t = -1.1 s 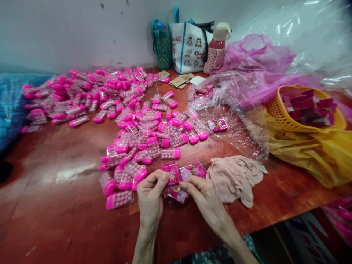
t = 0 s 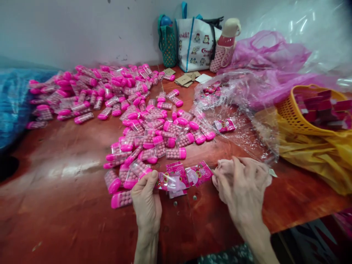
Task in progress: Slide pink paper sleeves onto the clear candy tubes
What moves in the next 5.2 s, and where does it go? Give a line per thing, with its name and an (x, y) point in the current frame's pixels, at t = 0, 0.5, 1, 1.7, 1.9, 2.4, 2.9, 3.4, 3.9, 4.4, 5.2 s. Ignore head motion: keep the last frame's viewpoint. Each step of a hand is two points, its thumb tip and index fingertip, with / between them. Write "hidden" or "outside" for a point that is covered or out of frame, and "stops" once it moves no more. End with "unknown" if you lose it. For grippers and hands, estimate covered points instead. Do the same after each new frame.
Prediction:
pink printed sleeve: (168, 182) (163, 179) (160, 177) (164, 179) (165, 182) (162, 169) (160, 169) (165, 170) (166, 168) (168, 166) (165, 164)
clear candy tube with pink cap: (176, 153) (176, 153) (194, 154) (185, 179) (187, 184) (186, 179) (179, 186) (178, 186) (176, 186) (180, 183) (173, 179)
left hand: (157, 173)/(155, 173) (151, 173)/(148, 173) (145, 173)/(147, 176) (152, 174)/(153, 182) (154, 174)/(155, 182) (163, 172)/(154, 163) (169, 176)/(166, 172) (174, 179)/(173, 173) (176, 182)/(180, 173) (175, 177)/(181, 174) (168, 172)/(175, 177)
right hand: (217, 171)/(222, 169) (185, 157)/(183, 155) (199, 156)/(195, 146) (174, 190)/(177, 166) (175, 196)/(174, 178) (178, 183)/(176, 172) (170, 191)/(176, 192) (172, 194)/(174, 191) (172, 191)/(169, 181) (169, 187)/(169, 183) (171, 186)/(171, 192)

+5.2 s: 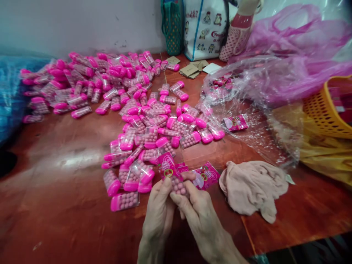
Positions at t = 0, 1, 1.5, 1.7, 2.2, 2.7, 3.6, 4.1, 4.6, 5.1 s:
pink printed sleeve: (169, 168) (75, 223) hidden hidden hidden hidden hidden hidden hidden hidden
clear candy tube with pink cap: (178, 184) (99, 225) hidden hidden hidden hidden hidden hidden hidden hidden
pink printed sleeve: (206, 176) (206, 176) (206, 176) (206, 176) (202, 177) (201, 175) (188, 191) (184, 189) stops
clear candy tube with pink cap: (125, 202) (125, 202) (125, 202) (125, 202) (121, 206) (117, 211) (122, 216) stops
clear candy tube with pink cap: (112, 183) (112, 183) (112, 183) (112, 183) (108, 183) (106, 190) stops
clear candy tube with pink cap: hidden (132, 179) (132, 179) (132, 179) (133, 184) (133, 190) stops
clear candy tube with pink cap: (143, 172) (143, 172) (143, 172) (143, 172) (147, 169) (147, 180) (147, 177) stops
left hand: (173, 178)/(180, 183) (125, 209)/(136, 202) unknown
right hand: (176, 193)/(176, 199) (223, 185)/(227, 173) (234, 177)/(232, 177) (233, 178)/(230, 175) (215, 174)/(215, 171) (206, 172)/(206, 175) (194, 208)/(195, 193) (193, 200)/(194, 219) (189, 200)/(189, 200) (193, 195)/(194, 211)

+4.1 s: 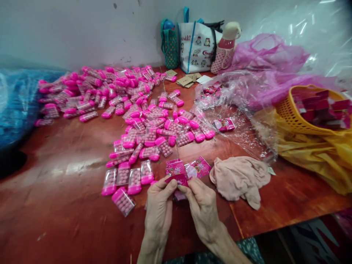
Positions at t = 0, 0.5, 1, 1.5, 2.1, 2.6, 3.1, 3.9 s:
pink printed sleeve: (178, 178) (177, 177) (178, 179) (178, 182) (148, 192) (135, 191) (142, 187) (151, 172)
clear candy tube with pink cap: hidden hidden hidden hidden (155, 189) (158, 192) (157, 203) (164, 191)
left hand: (178, 180)/(176, 178) (178, 179)/(174, 177) (175, 182)/(167, 173) (168, 181)/(167, 186) (139, 183)/(135, 184) (120, 188)/(114, 189) (131, 183)/(126, 183) (152, 177)/(161, 175)
right hand: (185, 185)/(186, 201) (182, 185)/(181, 186) (185, 181)/(186, 196) (178, 188)/(178, 186) (172, 191)/(168, 200) (162, 199)/(163, 182) (157, 208)/(157, 192) (166, 203)/(164, 182)

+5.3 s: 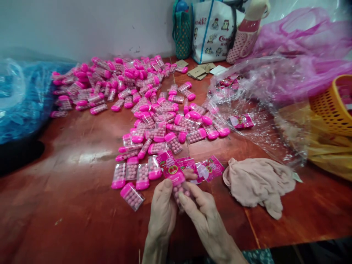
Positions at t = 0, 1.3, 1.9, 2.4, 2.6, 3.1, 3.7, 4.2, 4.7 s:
pink printed sleeve: (171, 166) (197, 167) (205, 174) (204, 166) (204, 164) (211, 173) (209, 173) (201, 168) (192, 164)
clear candy tube with pink cap: (181, 189) (190, 190) (196, 189) (194, 184) (193, 182) (199, 188) (198, 184) (191, 185) (193, 183)
left hand: (172, 177)/(185, 174) (191, 185)/(195, 191) (200, 190)/(204, 192) (198, 189)/(203, 187) (198, 187)/(202, 188) (206, 192)/(207, 192) (203, 191)/(203, 188) (200, 187)/(201, 190) (185, 182)/(187, 178)
right hand: (181, 194)/(175, 194) (194, 178)/(193, 188) (192, 182)/(195, 185) (201, 179)/(200, 184) (197, 182)/(197, 178) (196, 180)/(198, 185) (193, 183)/(192, 183) (199, 179)/(198, 195) (190, 189)/(192, 173)

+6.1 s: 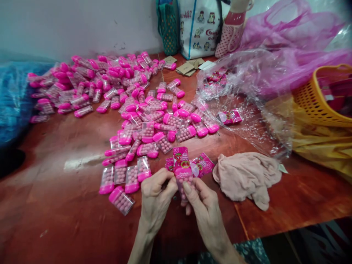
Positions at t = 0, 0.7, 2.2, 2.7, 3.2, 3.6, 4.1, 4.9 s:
pink printed sleeve: (182, 163) (176, 163) (172, 162) (174, 161) (175, 163) (183, 161) (198, 158) (206, 170)
clear candy tube with pink cap: (186, 185) (183, 183) (179, 183) (182, 182) (184, 181) (185, 182) (189, 178) (194, 185)
left hand: (174, 178)/(177, 186) (175, 172)/(177, 166) (172, 167)/(181, 169) (178, 170)/(189, 172) (181, 172)/(189, 177) (185, 176)/(191, 179) (191, 180)/(195, 183) (200, 185)/(200, 189)
right hand: (186, 185)/(181, 195) (183, 182)/(180, 189) (179, 185)/(179, 199) (180, 185)/(179, 197) (183, 182)/(179, 193) (195, 176)/(191, 175) (197, 170)/(193, 179) (191, 178)/(193, 180)

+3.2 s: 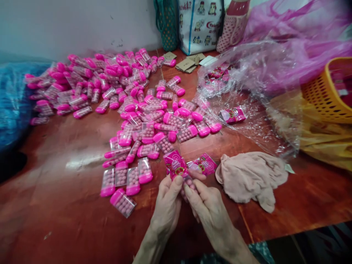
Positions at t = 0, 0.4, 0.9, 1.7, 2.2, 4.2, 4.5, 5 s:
pink printed sleeve: (175, 165) (184, 163) (200, 160) (209, 172) (204, 171) hidden hidden hidden
clear candy tube with pink cap: (185, 184) (187, 185) (191, 181) (196, 188) (190, 185) hidden hidden hidden
pink printed sleeve: (202, 165) (202, 165) (202, 165) (202, 165) (202, 165) (198, 168) (198, 170) (202, 173)
left hand: (182, 175)/(190, 180) (187, 179)/(193, 181) (193, 183)/(197, 186) (202, 189)/(202, 192) (201, 189)/(196, 171) (131, 227)/(135, 214) (187, 180)/(192, 171) (195, 177)/(196, 174)
right hand: (184, 185)/(181, 196) (197, 179)/(193, 178) (199, 173)/(195, 182) (193, 180)/(195, 182) (192, 176)/(192, 179) (207, 165)/(210, 162) (209, 164)/(208, 168) (207, 182)/(198, 179)

